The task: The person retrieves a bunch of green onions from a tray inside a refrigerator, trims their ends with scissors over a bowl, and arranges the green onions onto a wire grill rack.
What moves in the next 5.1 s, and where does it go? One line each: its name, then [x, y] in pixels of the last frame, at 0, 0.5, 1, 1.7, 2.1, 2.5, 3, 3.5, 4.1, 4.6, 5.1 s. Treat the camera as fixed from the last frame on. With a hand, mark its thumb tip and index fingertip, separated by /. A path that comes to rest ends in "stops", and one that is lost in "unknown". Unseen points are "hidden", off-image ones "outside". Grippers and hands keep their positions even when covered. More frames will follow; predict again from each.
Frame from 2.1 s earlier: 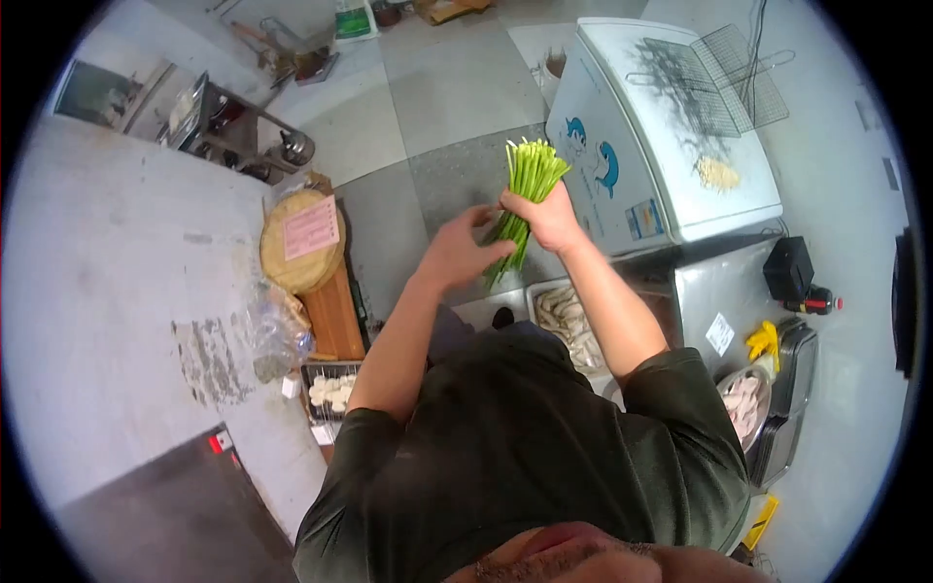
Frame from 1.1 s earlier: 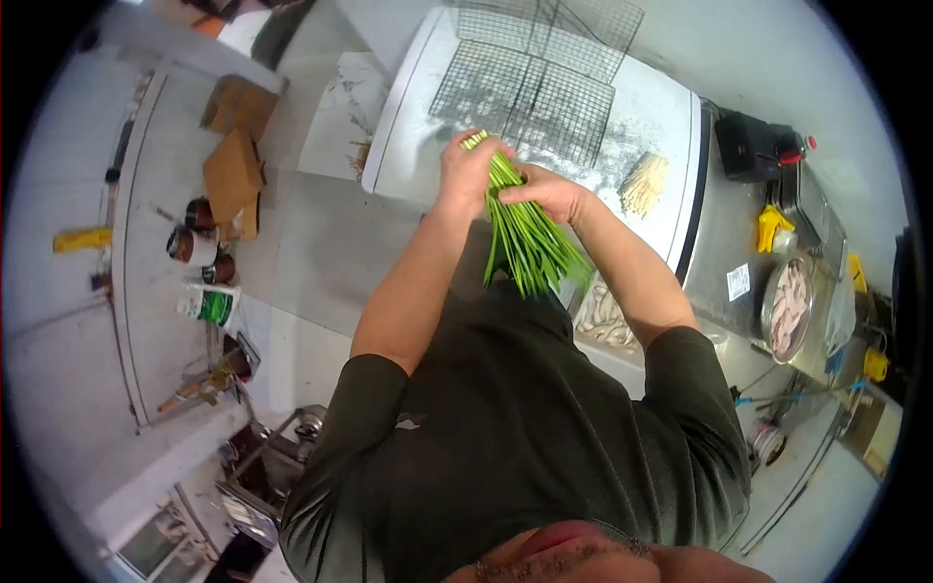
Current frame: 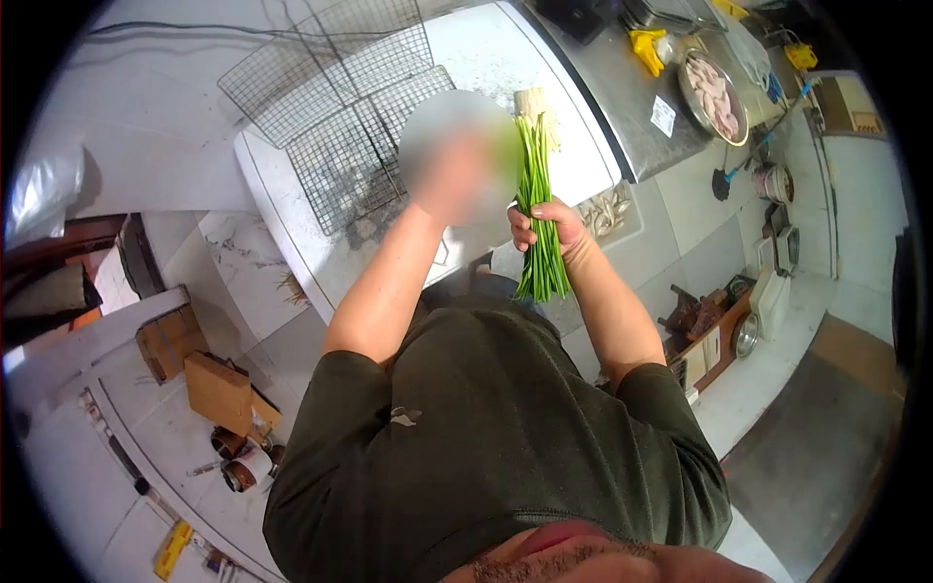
bunch of green onions: [536, 207] [493, 174] [382, 123] [385, 138] [380, 142] [384, 144] [385, 143] [386, 143] [387, 145] [386, 141] [392, 138]
left hand: [492, 146]/[503, 138] [465, 143]/[448, 116] [325, 194]/[309, 194] [359, 156]/[351, 133] [360, 153]/[343, 135] [359, 147]/[344, 140] [351, 134]/[337, 128] [348, 137]/[342, 128] [346, 136]/[341, 127] [380, 165]/[354, 116] [376, 175]/[352, 120]
right hand: [537, 211]/[508, 198] [481, 200]/[472, 189] [409, 131]/[395, 114] [415, 132]/[392, 106] [398, 133]/[380, 98] [399, 127]/[383, 103] [394, 110]/[387, 101] [399, 104]/[390, 99] [393, 107]/[388, 102] [399, 125]/[378, 94] [431, 144]/[393, 97]

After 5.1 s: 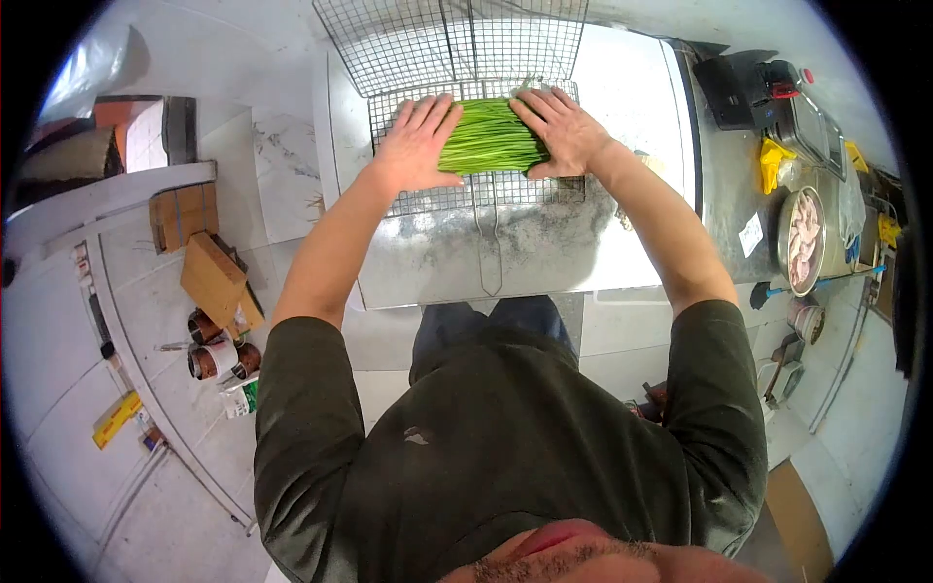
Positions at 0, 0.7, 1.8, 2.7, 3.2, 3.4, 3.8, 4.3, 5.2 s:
left hand: [458, 174]/[459, 104] [461, 176]/[457, 106] [455, 179]/[446, 109] [484, 174]/[480, 103] [484, 133]/[469, 70] outside outside outside outside
right hand: [531, 169]/[515, 99] [517, 124]/[518, 101] [517, 172]/[497, 107] [522, 170]/[495, 92] [530, 164]/[518, 99] [549, 205]/[565, 173] [549, 236]/[556, 219] [520, 189]/[517, 184] [523, 174]/[525, 156]

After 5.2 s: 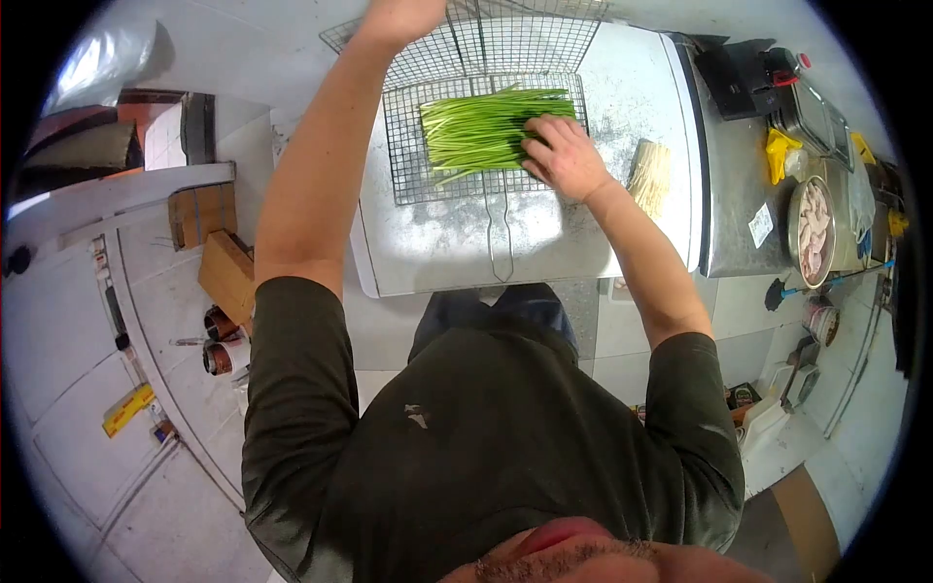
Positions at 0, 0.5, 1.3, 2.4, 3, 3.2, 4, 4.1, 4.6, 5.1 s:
bunch of green onions: [494, 133] [497, 134] [497, 134] [439, 125] [228, 410] [235, 457] [352, 571] [359, 574] [383, 563] [383, 563]
hinged wire grill basket: [484, 109] [484, 108] [488, 140] [412, 164] [247, 446] [253, 479] [355, 578] [360, 578] [388, 573] [388, 573]
left hand: outside outside [488, 220]/[494, 203] [386, 423]/[394, 424] [425, 498]/[431, 492] [426, 504]/[432, 499] [440, 504]/[443, 495] [437, 515]/[439, 506] [391, 438]/[384, 426] [553, 460]/[551, 447]
right hand: [529, 158]/[530, 140] [551, 178]/[553, 165] [522, 257]/[533, 263] [519, 236]/[523, 240] [311, 414]/[305, 405] [286, 444]/[280, 440] [324, 561]/[325, 558] [332, 566]/[334, 563] [352, 562]/[352, 554] [435, 567]/[423, 564]

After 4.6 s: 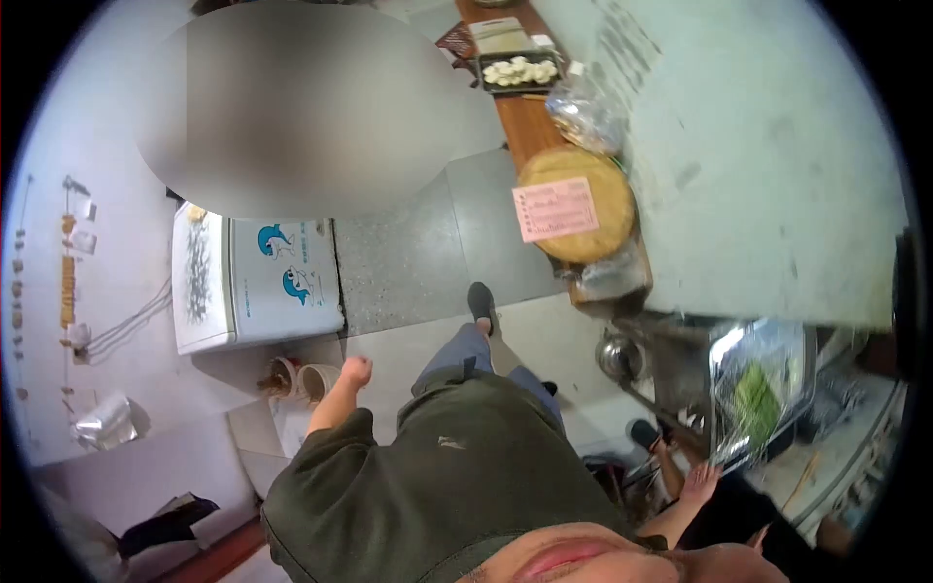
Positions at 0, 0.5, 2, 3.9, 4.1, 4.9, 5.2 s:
flat wire grill rack: hidden hidden hidden hidden hidden outside [285, 56]
left hand: [370, 361]/[366, 367] [353, 185]/[354, 192] [306, 21]/[306, 27] outside outside outside outside
right hand: [722, 469]/[716, 465] [671, 288]/[676, 315] outside outside outside outside outside

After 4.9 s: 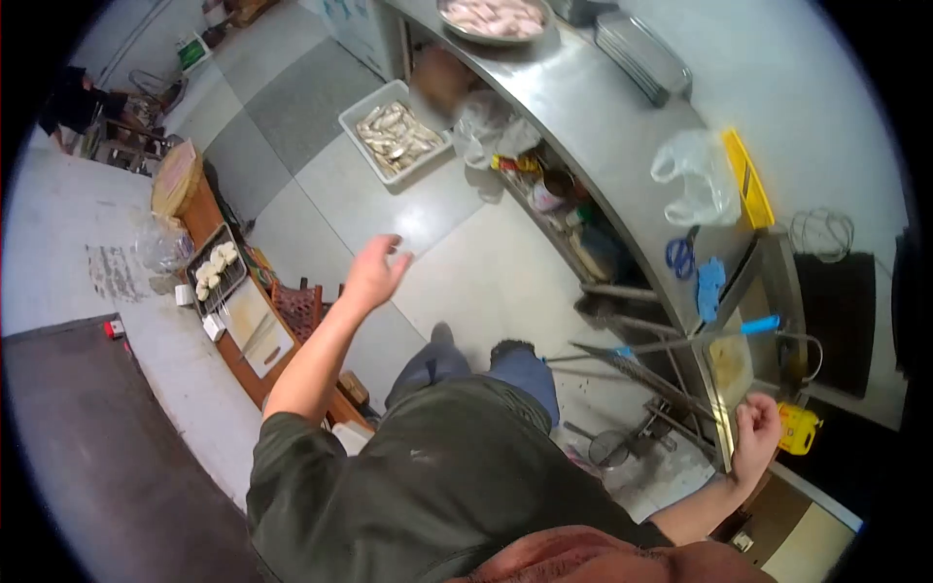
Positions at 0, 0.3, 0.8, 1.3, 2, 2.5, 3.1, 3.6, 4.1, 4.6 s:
flat wire grill rack: [644, 379] [514, 159] [289, 69] [136, 83] [129, 95] hidden hidden [177, 115] [177, 115] hidden
left hand: [409, 258]/[399, 242] [268, 179]/[263, 176] [285, 334]/[292, 349] [161, 254]/[168, 253] [214, 108]/[224, 103] [327, 68]/[328, 63] [324, 177]/[339, 173] [225, 265]/[231, 263] [192, 189]/[199, 194] [264, 123]/[277, 122]
right hand: [741, 410]/[747, 404] [542, 90]/[542, 84] [179, 36]/[185, 35] unknown

